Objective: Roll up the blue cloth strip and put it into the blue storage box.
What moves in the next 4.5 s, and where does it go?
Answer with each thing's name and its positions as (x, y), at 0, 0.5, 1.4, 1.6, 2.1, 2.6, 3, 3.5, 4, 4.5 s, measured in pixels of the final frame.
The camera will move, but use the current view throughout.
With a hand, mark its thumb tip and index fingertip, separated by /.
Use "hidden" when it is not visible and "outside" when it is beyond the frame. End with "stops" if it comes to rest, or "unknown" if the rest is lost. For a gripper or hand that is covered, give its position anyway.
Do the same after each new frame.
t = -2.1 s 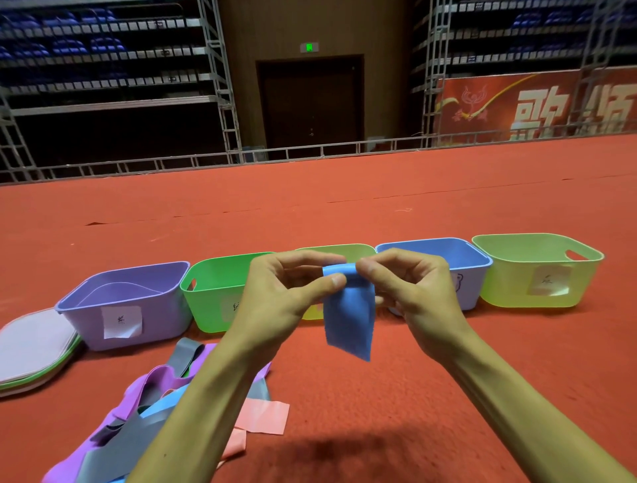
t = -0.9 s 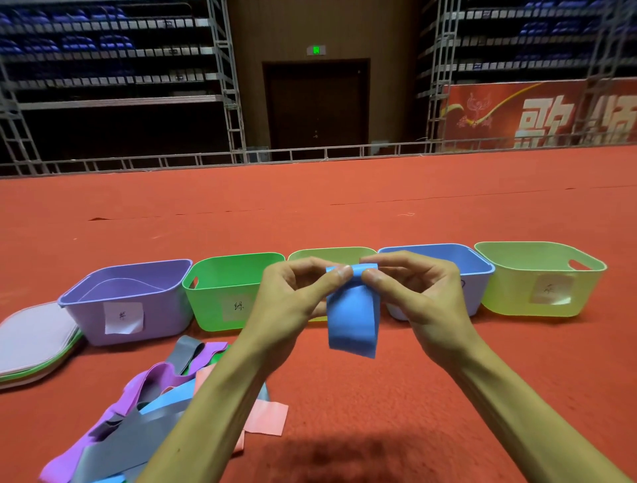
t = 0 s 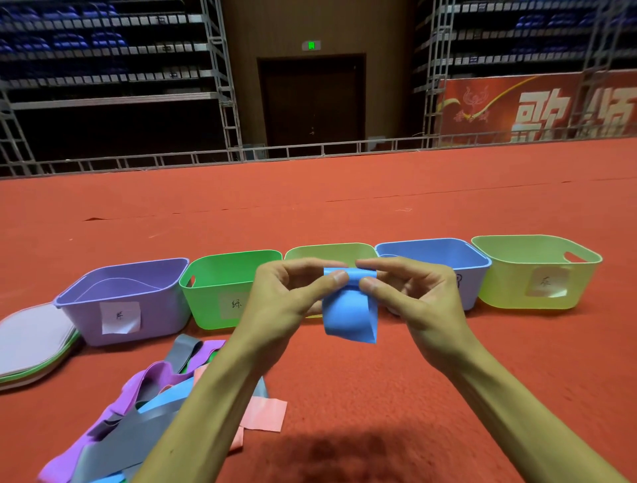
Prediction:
blue cloth strip: (350, 304) (360, 300) (356, 291) (359, 292) (369, 301) (371, 311) (377, 330) (397, 238) (389, 261) hidden
left hand: (343, 276)/(348, 272) (351, 293)/(351, 275) (351, 298)/(352, 282) (360, 307)/(358, 283) (365, 310)/(367, 298) (377, 327)/(367, 303) (383, 340)/(368, 308) (383, 328)/(358, 312) (379, 346)/(361, 348) (380, 346)/(361, 355)
right hand: (366, 284)/(360, 266) (373, 277)/(368, 275) (364, 302)/(361, 288) (366, 308)/(362, 285) (371, 320)/(374, 296) (378, 319)/(375, 308) (381, 342)/(378, 324) (400, 249)/(400, 244) (390, 270)/(399, 267) (393, 270)/(392, 271)

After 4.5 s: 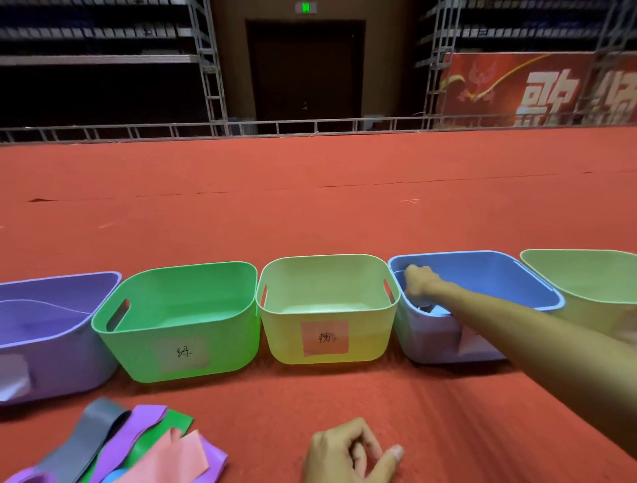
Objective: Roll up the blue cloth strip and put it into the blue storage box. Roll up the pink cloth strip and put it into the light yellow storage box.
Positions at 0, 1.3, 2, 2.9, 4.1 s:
pink cloth strip: (151, 468) (200, 475) (291, 381) (332, 342) (340, 398)
left hand: (410, 452)/(375, 457) outside outside outside (363, 424)/(369, 436)
right hand: (411, 293)/(411, 294) outside outside/(380, 448) (621, 438)/(585, 417) (385, 385)/(379, 391)

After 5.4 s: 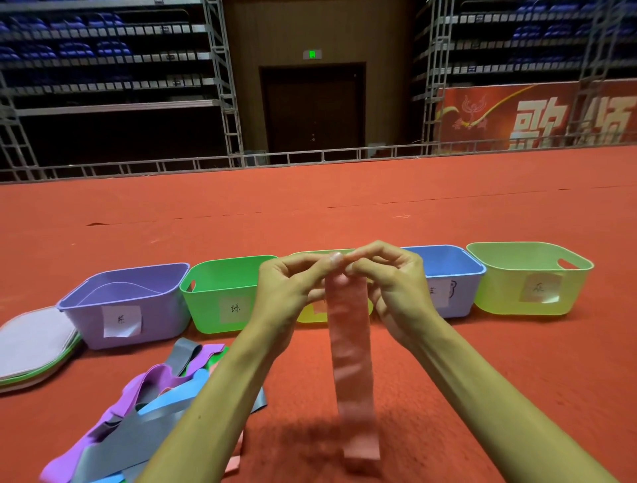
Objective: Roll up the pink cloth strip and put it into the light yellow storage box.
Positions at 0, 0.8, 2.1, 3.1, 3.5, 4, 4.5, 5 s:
pink cloth strip: (351, 359) (358, 367) (330, 344) (344, 341) (347, 311) (348, 335) (336, 339) (338, 316)
left hand: (341, 259)/(343, 261) (348, 279)/(338, 263) (337, 276)/(336, 268) (347, 282)/(340, 266) (339, 272)/(343, 272) (343, 283)/(340, 266) (336, 275)/(335, 266) (336, 270)/(339, 272)

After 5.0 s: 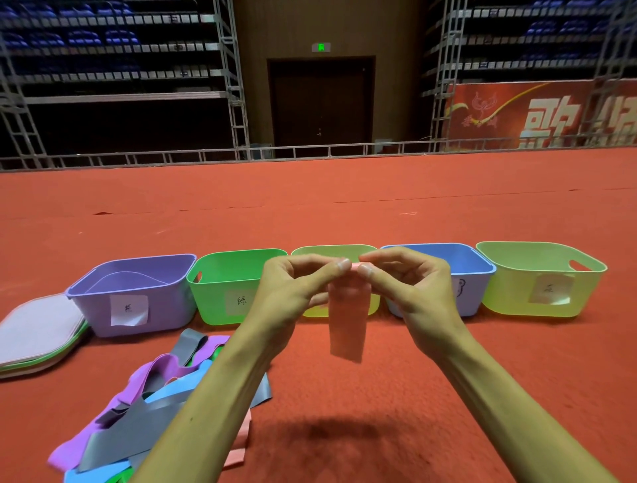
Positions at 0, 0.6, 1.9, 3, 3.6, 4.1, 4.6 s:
pink cloth strip: (348, 313) (351, 315) (350, 319) (353, 306) (348, 300) (351, 298) (351, 294)
left hand: (348, 266)/(350, 268) (350, 272)/(347, 262) (352, 284)/(348, 273) (350, 289)/(349, 273) (346, 285)/(347, 268) (344, 275)/(348, 280) (345, 295)/(342, 273)
right hand: (364, 271)/(364, 263) (364, 270)/(360, 267) (366, 274)/(361, 272) (369, 275)/(364, 272) (368, 272)/(361, 279) (365, 283)/(361, 273) (361, 279)/(360, 278)

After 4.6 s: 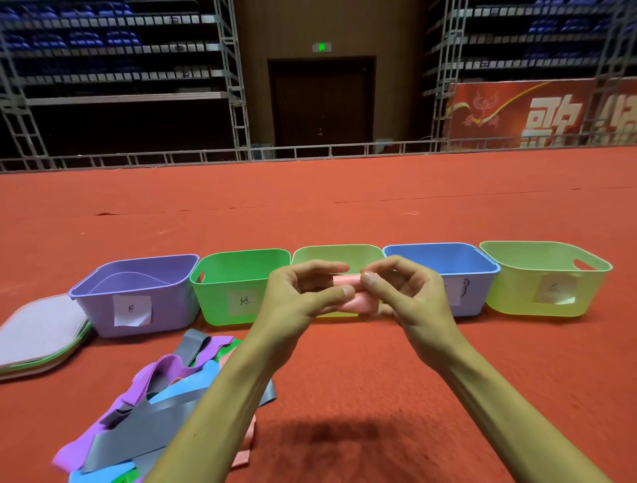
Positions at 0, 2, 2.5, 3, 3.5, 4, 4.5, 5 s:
pink cloth strip: (356, 294) (313, 270) hidden hidden hidden hidden hidden hidden
pink cloth strip: (248, 437) (248, 437) (248, 437) (248, 437) (259, 397) (292, 351) (345, 355) (361, 366)
left hand: (350, 295)/(347, 272) (335, 378)/(350, 370) unknown
right hand: (367, 278)/(365, 277) (307, 275)/(317, 268) (313, 274)/(314, 272) (295, 237)/(303, 253) (218, 465)/(246, 423) (255, 382)/(261, 380) (335, 300)/(346, 332) (373, 271)/(370, 274)

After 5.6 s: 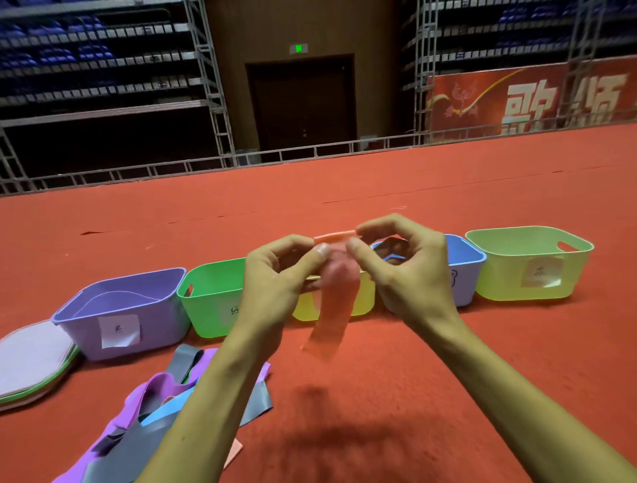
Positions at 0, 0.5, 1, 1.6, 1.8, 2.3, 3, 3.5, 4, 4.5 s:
pink cloth strip: (336, 296) (343, 327) (367, 281) (344, 288) (339, 282) (340, 326) (336, 293) (335, 313) (336, 306) (343, 308)
left hand: (326, 250)/(329, 256) (331, 244)/(331, 251) (367, 379)/(355, 397) (338, 319)/(322, 284) (314, 224)/(322, 223) (321, 221)/(328, 241) (316, 236)/(319, 237) (322, 247)/(324, 231) (323, 252)/(323, 237) (331, 246)/(327, 244)
right hand: (353, 242)/(357, 237) (334, 243)/(334, 246) (367, 168)/(366, 172) (335, 207)/(335, 208) (333, 225)/(329, 223) (333, 221)/(329, 230) (339, 227)/(334, 232) (336, 242)/(338, 230) (336, 243)/(335, 242) (334, 246)/(334, 241)

